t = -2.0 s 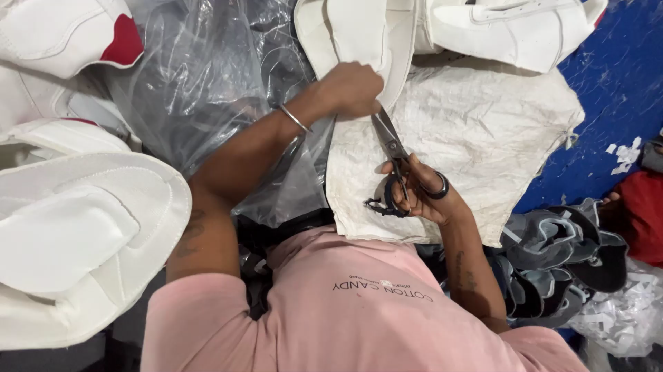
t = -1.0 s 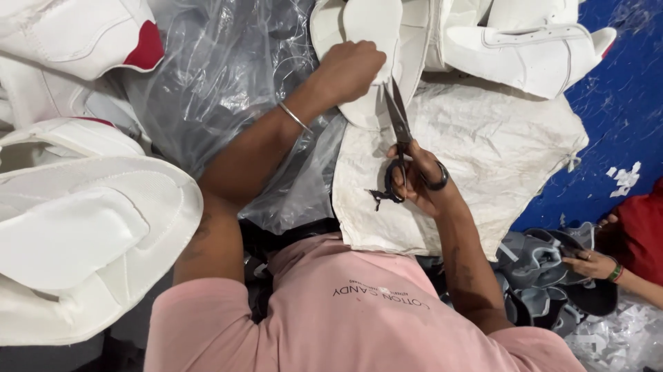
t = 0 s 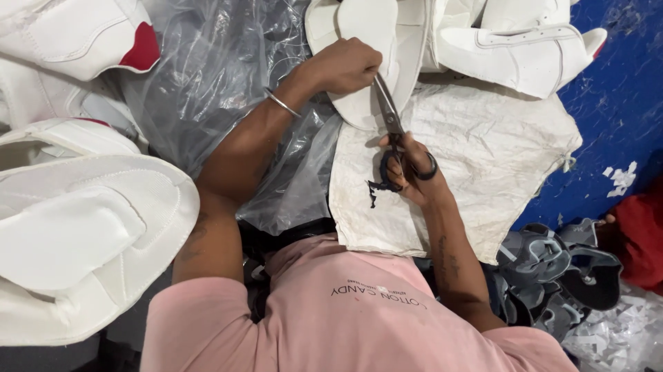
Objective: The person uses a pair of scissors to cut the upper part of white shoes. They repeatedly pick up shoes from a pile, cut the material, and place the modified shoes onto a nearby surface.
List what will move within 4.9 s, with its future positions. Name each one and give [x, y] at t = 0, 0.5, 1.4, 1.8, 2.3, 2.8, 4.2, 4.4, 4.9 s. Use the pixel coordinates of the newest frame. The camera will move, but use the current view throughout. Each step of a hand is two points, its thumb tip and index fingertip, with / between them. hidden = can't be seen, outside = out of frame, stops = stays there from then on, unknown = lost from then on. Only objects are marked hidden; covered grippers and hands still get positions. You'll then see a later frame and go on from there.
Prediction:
black-handled scissors: [396, 134] [392, 134] [401, 130] [558, 15] outside outside outside outside outside
white shoe upper: [366, 50] [367, 47] [363, 37] [386, 13] outside outside hidden hidden hidden
left hand: [370, 72]/[363, 75] [339, 64]/[342, 65] unknown
right hand: [409, 134]/[384, 144] [405, 132]/[380, 147] [410, 144]/[391, 140] [543, 26]/[525, 20] outside [458, 11]/outside outside outside outside

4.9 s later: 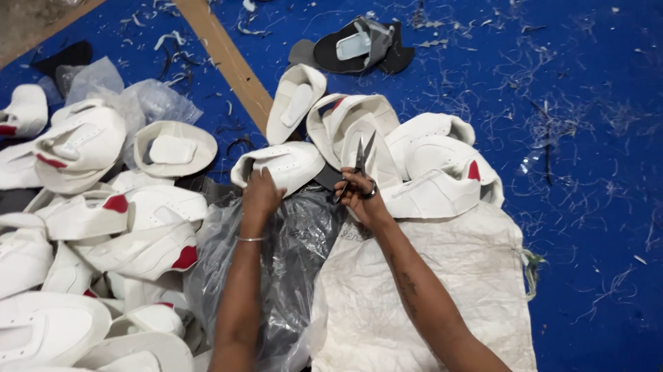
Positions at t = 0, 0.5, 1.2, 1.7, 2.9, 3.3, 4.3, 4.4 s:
black-handled scissors: [359, 168] [360, 172] [358, 183] [352, 182] [320, 228] [328, 232] [378, 223] [382, 227]
white shoe upper: [280, 167] [198, 197] [293, 137] [232, 181] [235, 175] [244, 215] [327, 242] [333, 250]
white shoe upper: [295, 101] [277, 182] [282, 161] [286, 147] [286, 176] [344, 181] [304, 194] [304, 194]
left hand: [282, 185]/[264, 163] [187, 194]/[160, 183] [263, 151]/[251, 135] [244, 197]/[242, 195] [196, 184]/[195, 175] [220, 231]/[212, 227] [293, 192]/[290, 191] [332, 218]/[329, 215]
right hand: [351, 175]/[343, 170] [353, 177]/[345, 172] [354, 175]/[345, 171] [345, 190]/[339, 184] [343, 233]/[302, 247] [341, 225]/[311, 220] [360, 237]/[361, 221] [365, 249]/[369, 238]

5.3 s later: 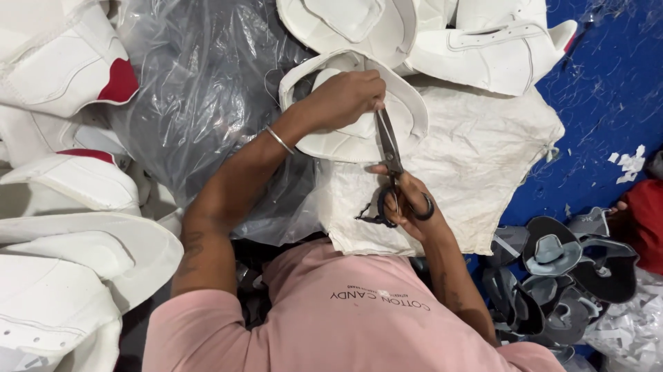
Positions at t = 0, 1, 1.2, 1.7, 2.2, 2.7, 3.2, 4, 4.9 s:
black-handled scissors: [394, 168] [405, 174] [404, 170] [399, 176] [397, 180] [407, 185] [396, 179] [405, 180] [389, 163]
white shoe upper: [354, 106] [347, 106] [347, 105] [352, 102] [358, 110] [366, 112] [363, 104] [356, 101] [359, 100]
left hand: [383, 107]/[374, 101] [387, 97]/[377, 96] [381, 85]/[373, 86] [355, 113]/[353, 114] [355, 117]/[358, 118] [377, 132]/[367, 114] [370, 114]/[364, 107] [376, 103]/[369, 101] [376, 108]/[368, 104]
right hand: [405, 173]/[375, 172] [418, 180]/[388, 182] [417, 176]/[387, 179] [416, 185]/[382, 186] [417, 184]/[381, 187] [408, 193]/[384, 192] [397, 198]/[378, 190] [424, 191]/[383, 186] [405, 171]/[369, 172]

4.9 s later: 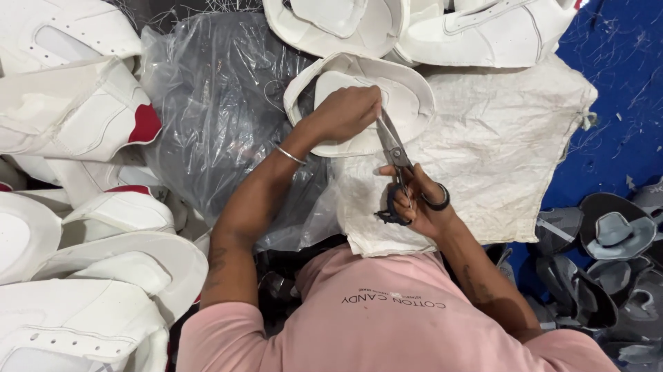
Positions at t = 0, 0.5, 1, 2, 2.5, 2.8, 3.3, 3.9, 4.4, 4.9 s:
black-handled scissors: [400, 162] [431, 170] [426, 94] [432, 88] [406, 174] [407, 169] [399, 161] [433, 161] [418, 169] [405, 169]
white shoe upper: [359, 105] [357, 112] [347, 108] [333, 102] [332, 97] [332, 99] [334, 98] [332, 96] [334, 88] [326, 88]
left hand: [378, 110]/[370, 107] [337, 62]/[323, 44] [345, 59]/[342, 41] [375, 104]/[366, 102] [375, 104]/[365, 100] [373, 105]/[366, 101] [375, 101]/[366, 100] [366, 116]/[366, 112] [376, 117]/[377, 117] [370, 92]/[369, 83]
right hand: [417, 168]/[382, 174] [432, 188]/[412, 177] [398, 129]/[410, 106] [400, 110]/[416, 94] [424, 178]/[399, 189] [405, 181]/[393, 180] [406, 169]/[387, 174] [428, 173]/[413, 178] [421, 184]/[407, 184] [411, 182]/[394, 187]

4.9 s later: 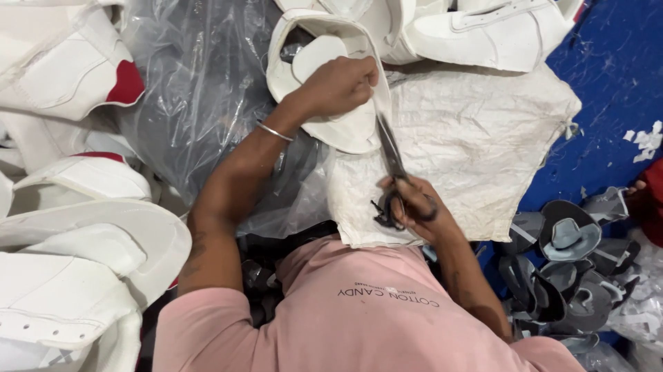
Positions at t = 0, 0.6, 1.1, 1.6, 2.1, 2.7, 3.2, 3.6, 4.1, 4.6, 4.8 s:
black-handled scissors: [397, 170] [436, 137] [444, 104] [465, 92] [456, 154] [406, 166] [408, 162] [407, 163] [409, 158] [405, 164] [403, 162]
white shoe upper: [327, 81] [333, 98] [380, 48] [372, 45] [367, 74] [373, 72] [369, 67] [372, 61] [374, 61] [374, 53] [372, 52]
left hand: [371, 91]/[370, 82] [371, 67]/[351, 31] [301, 32]/[305, 25] [291, 1]/outside [371, 104]/[371, 98] [377, 119]/[372, 117] [378, 139]/[378, 136] [364, 126]/[354, 121] [376, 104]/[368, 103] [378, 108]/[373, 107] [377, 110]/[373, 110]
right hand: [403, 183]/[384, 188] [413, 155]/[417, 144] [427, 117]/[426, 93] [423, 118]/[433, 93] [434, 168]/[437, 155] [404, 192]/[390, 177] [401, 185]/[390, 171] [404, 184]/[393, 171] [410, 175]/[393, 168] [422, 176]/[386, 172] [423, 179]/[387, 171]

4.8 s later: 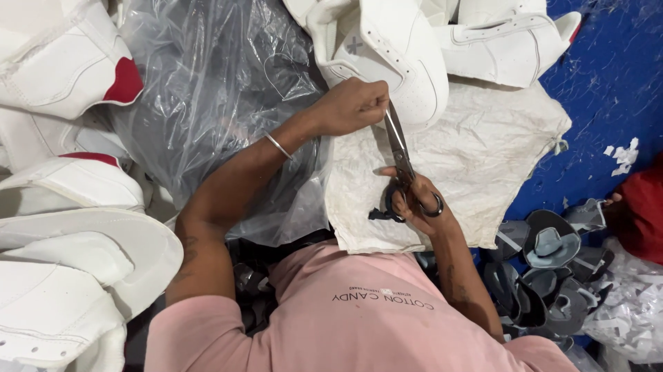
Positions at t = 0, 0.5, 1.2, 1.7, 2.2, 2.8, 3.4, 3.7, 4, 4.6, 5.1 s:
black-handled scissors: [403, 165] [399, 164] [439, 150] outside outside outside outside outside [421, 13] [344, 27] [379, 55]
white shoe upper: [380, 54] [374, 54] [359, 20] outside outside [324, 69] outside [313, 7] outside outside outside
left hand: [380, 112]/[376, 112] [366, 72]/[365, 70] [325, 28]/[317, 27] outside outside outside [318, 79]/[271, 26] [299, 73]/[291, 50] [231, 32]/outside [248, 42]/[247, 33] [200, 75]/[180, 44]
right hand: [423, 184]/[385, 173] [400, 180]/[383, 171] [417, 180]/[415, 154] outside outside [341, 44]/outside [387, 15]/outside [377, 48]/outside [380, 39]/outside [336, 53]/[363, 11] [367, 72]/[377, 34]

